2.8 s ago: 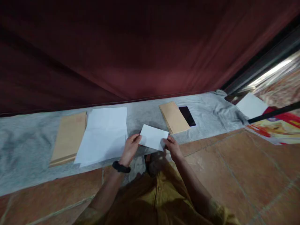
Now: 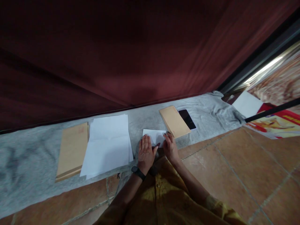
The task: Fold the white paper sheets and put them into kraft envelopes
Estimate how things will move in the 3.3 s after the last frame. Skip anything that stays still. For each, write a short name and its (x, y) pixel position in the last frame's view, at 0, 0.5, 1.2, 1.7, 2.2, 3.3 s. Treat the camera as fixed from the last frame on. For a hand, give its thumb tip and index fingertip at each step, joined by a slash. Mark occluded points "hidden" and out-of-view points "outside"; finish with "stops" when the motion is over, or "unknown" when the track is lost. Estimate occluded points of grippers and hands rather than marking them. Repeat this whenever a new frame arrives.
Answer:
left hand: (156, 147)/(150, 137) (154, 155)/(153, 143) (156, 157)/(156, 147) (156, 156)/(156, 148) (155, 157)/(156, 147) (152, 158)/(149, 145)
right hand: (166, 143)/(163, 135) (144, 143)/(141, 139) (143, 141)/(142, 134) (143, 138)/(142, 132) (147, 142)/(145, 134) (164, 159)/(161, 148)

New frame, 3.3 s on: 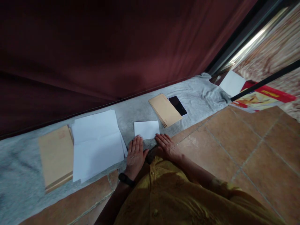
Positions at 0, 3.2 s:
left hand: (147, 149)/(142, 138) (70, 169)/(44, 179)
right hand: (159, 148)/(155, 138) (148, 142)/(145, 133)

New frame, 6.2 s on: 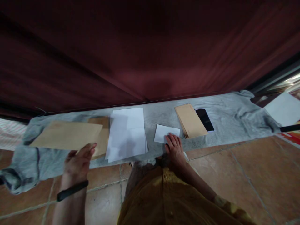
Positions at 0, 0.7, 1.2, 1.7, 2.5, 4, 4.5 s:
kraft envelope: (69, 136) (148, 135) (147, 139) (147, 140) (146, 140) (149, 140) (146, 141)
left hand: (100, 145)/(96, 146) (165, 147)/(161, 144) (160, 154)/(160, 133) (156, 154)/(160, 132) (156, 152)/(160, 132) (153, 150)/(159, 132) (148, 149)/(156, 132)
right hand: (167, 146)/(166, 137) (165, 141)/(164, 141) (166, 143)/(164, 143) (167, 143)/(165, 142) (165, 145)/(162, 145) (162, 147)/(160, 142) (158, 148)/(156, 144)

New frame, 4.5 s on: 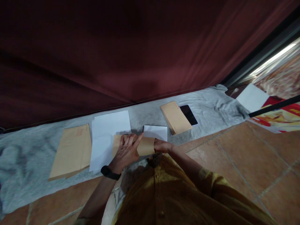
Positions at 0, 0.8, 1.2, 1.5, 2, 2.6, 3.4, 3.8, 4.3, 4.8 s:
folded white paper sheet: (156, 133) (156, 133) (155, 135) (153, 136) (154, 137) (161, 137) (162, 142) (163, 141) stops
kraft envelope: (134, 145) (121, 142) (120, 144) (120, 145) (120, 144) (124, 144) (126, 146) stops
left hand: (136, 152)/(142, 134) (127, 151)/(125, 130) (127, 152)/(124, 132) (126, 153)/(124, 133) (126, 154)/(124, 133) (129, 153)/(128, 131) (128, 157)/(131, 135) (129, 158)/(132, 136) (129, 159)/(134, 137) (131, 158)/(134, 137)
right hand: (146, 149)/(144, 146) (163, 138)/(168, 136) (162, 138)/(168, 135) (162, 138)/(166, 136) (164, 137)/(164, 137) (170, 136)/(170, 138) (168, 136)/(165, 138) stops

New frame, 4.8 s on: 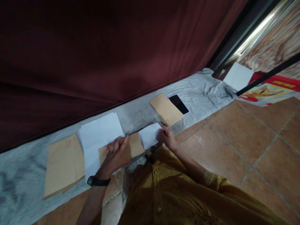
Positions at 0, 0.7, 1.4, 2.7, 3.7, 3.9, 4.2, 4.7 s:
kraft envelope: (121, 149) (125, 148) (127, 147) stops
left hand: (127, 159)/(127, 137) (131, 158)/(130, 136) (134, 157)/(132, 135) (133, 158)/(134, 136) stops
right hand: (160, 130)/(157, 131) (153, 140)/(152, 142) (152, 140)/(149, 140) (150, 144)/(148, 145) (150, 143)/(149, 143) (150, 143)/(149, 142) (150, 142)/(148, 142) (150, 141)/(147, 139)

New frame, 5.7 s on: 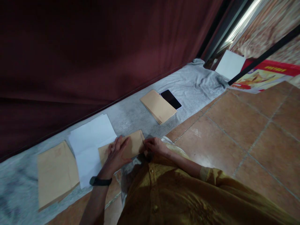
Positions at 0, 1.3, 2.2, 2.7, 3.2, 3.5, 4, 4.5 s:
kraft envelope: (121, 148) (123, 148) (123, 150) (120, 153) (118, 141) (136, 125) stops
left hand: (129, 159)/(128, 139) (135, 155)/(132, 134) (140, 152)/(142, 141) (140, 157)/(144, 148) (137, 161)/(144, 149) (134, 147)/(139, 137) (139, 147)/(139, 142) (140, 146)/(140, 142)
right hand: (147, 144)/(144, 148) (149, 152)/(143, 152) (148, 137)/(144, 135) (138, 134)/(138, 135) (144, 137)/(144, 133) (149, 133)/(152, 132) (151, 134)/(150, 129) (153, 139)/(149, 135)

